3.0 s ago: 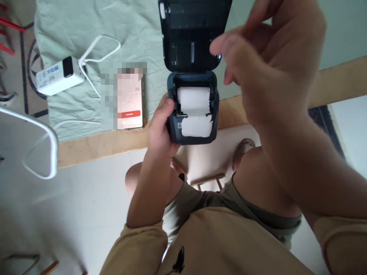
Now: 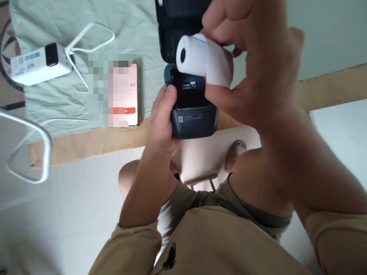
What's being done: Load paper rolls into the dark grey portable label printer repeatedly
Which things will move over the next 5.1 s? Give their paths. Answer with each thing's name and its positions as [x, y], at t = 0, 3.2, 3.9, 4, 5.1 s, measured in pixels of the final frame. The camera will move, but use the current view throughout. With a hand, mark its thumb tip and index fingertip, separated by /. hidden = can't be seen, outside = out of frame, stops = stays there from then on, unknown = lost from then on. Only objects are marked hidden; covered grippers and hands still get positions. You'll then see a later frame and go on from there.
dark grey portable label printer: [192, 99] [199, 107] [188, 98] stops
thin paper roll with wide black core: [223, 86] [223, 86] [223, 86] [223, 86] [246, 54]
thick paper roll with narrow core: [202, 58] [200, 102] [311, 43] [306, 43] hidden
left hand: [168, 78]/[183, 87] [183, 97]/[190, 99] [160, 87]/[180, 85] [158, 87]/[181, 83] [156, 90]/[177, 92]
right hand: [211, 90]/[199, 51] [212, 93]/[211, 90] [327, 17]/[279, 26] [327, 17]/[279, 26] [234, 73]/[245, 40]

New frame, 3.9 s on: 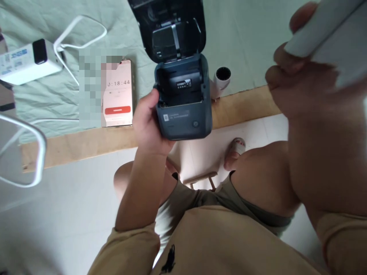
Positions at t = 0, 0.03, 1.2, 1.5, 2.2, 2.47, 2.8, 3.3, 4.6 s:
dark grey portable label printer: [183, 95] [182, 93] [182, 92] [190, 96] [195, 98] [198, 101] [201, 96] [189, 105] [186, 100]
thin paper roll with wide black core: [221, 81] [221, 81] [245, 44] hidden [197, 92] [201, 100] [200, 102] [183, 136] [184, 122]
thick paper roll with narrow core: [315, 32] [309, 32] hidden hidden [267, 52] stops
left hand: [153, 83]/[175, 80] [152, 83]/[175, 78] [150, 86]/[172, 88] [168, 86]/[176, 81] [178, 89]/[184, 83] [197, 110]/[179, 72] [195, 112]/[183, 82] [179, 98]/[179, 87] [153, 89]/[170, 99]
right hand: [334, 1]/[280, 15] [334, 1]/[280, 15] [233, 68]/[243, 31] [218, 88]/[231, 15] [209, 100]/[203, 102] [219, 108]/[219, 100] [221, 98]/[227, 25] [198, 120]/[199, 62] [199, 108]/[209, 52]

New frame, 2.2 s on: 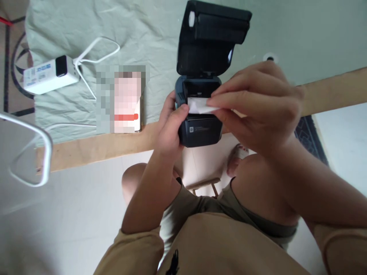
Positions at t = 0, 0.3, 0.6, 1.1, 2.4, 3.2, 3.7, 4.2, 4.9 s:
dark grey portable label printer: [199, 108] [201, 110] [205, 107] [194, 114] [191, 109] [208, 115] [195, 107] stops
thin paper roll with wide black core: [201, 105] [205, 112] [204, 113] [188, 144] [190, 130] [210, 110] [265, 56] [232, 90] [234, 89]
left hand: [184, 100]/[189, 95] [201, 119]/[185, 85] [199, 120]/[188, 94] [185, 110]/[185, 98] [161, 99]/[176, 109] [198, 110]/[203, 93] [173, 100]/[183, 88] [175, 99]/[184, 87] [179, 100]/[186, 87]
right hand: [212, 111]/[206, 112] [221, 118]/[221, 111] [223, 110]/[228, 50] [202, 129]/[203, 77] [203, 117]/[212, 68] [212, 112]/[207, 98] [261, 53]/[232, 59] [219, 106]/[225, 80] [266, 65]/[285, 24]

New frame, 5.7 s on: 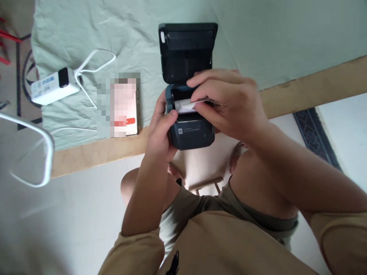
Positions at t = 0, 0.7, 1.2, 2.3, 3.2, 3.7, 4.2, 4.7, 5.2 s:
dark grey portable label printer: [190, 113] [191, 114] [187, 116] [184, 115] [197, 117] [190, 114] stops
thin paper roll with wide black core: [221, 91] [221, 91] [221, 91] [221, 91] [221, 91] [221, 91] [221, 91] [219, 97] [209, 94]
thick paper roll with narrow core: [189, 106] [192, 112] [191, 143] [185, 135] [200, 114] [227, 88] [247, 68] stops
left hand: [173, 105]/[175, 91] [188, 137]/[175, 93] [173, 115]/[180, 106] unknown
right hand: [198, 101]/[194, 104] [207, 90]/[201, 64] [192, 124]/[195, 77] [194, 121]/[204, 74] [201, 121]/[200, 107] unknown

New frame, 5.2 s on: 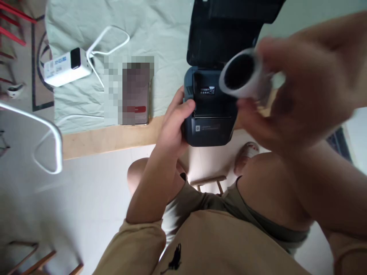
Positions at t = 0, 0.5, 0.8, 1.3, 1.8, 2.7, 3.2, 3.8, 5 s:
dark grey portable label printer: [210, 103] [211, 103] [210, 102] [213, 103] [208, 104] [204, 106] [210, 106] [205, 105] [223, 109]
thin paper roll with wide black core: [245, 76] [217, 85] [211, 99] [214, 104] [206, 133] [196, 132] [205, 134] [198, 130] [224, 105]
left hand: [189, 95]/[200, 87] [192, 96]/[202, 86] [192, 91]/[201, 84] [210, 115]/[200, 79] [198, 105]/[193, 81] [178, 104]/[179, 105] [179, 98]/[184, 105] [171, 99]/[183, 104] [216, 107]/[219, 79]
right hand: [234, 105]/[235, 59] [236, 99]/[231, 94] [228, 104]/[225, 108] [259, 74]/outside [211, 115]/[218, 62] unknown

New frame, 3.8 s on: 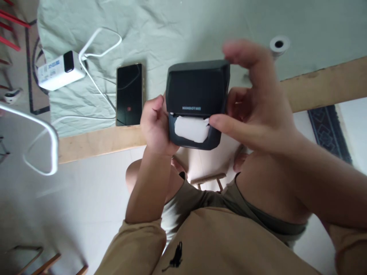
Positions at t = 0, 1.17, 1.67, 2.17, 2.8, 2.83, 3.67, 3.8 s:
dark grey portable label printer: [197, 103] [214, 107] [191, 91] [179, 90] [186, 92] [187, 92] [196, 97] [197, 98]
thin paper roll with wide black core: [192, 128] [217, 103] [261, 56] [234, 63] [228, 77] [228, 77] [228, 77] hidden
thick paper roll with narrow core: [278, 47] [278, 47] [278, 47] [278, 47] [278, 47] [278, 47] [227, 75] [219, 79]
left hand: [164, 98]/[176, 103] [206, 105]/[210, 77] [161, 88]/[180, 90] [152, 93]/[171, 90] [157, 90]/[178, 88] [158, 88]/[178, 88] [179, 90]/[181, 77] [184, 90]/[183, 75]
right hand: [208, 121]/[217, 55] [216, 109]/[214, 95] [255, 59]/[237, 55] [227, 81]/[232, 57] [280, 57]/[286, 17] [283, 53]/[295, 7] unknown

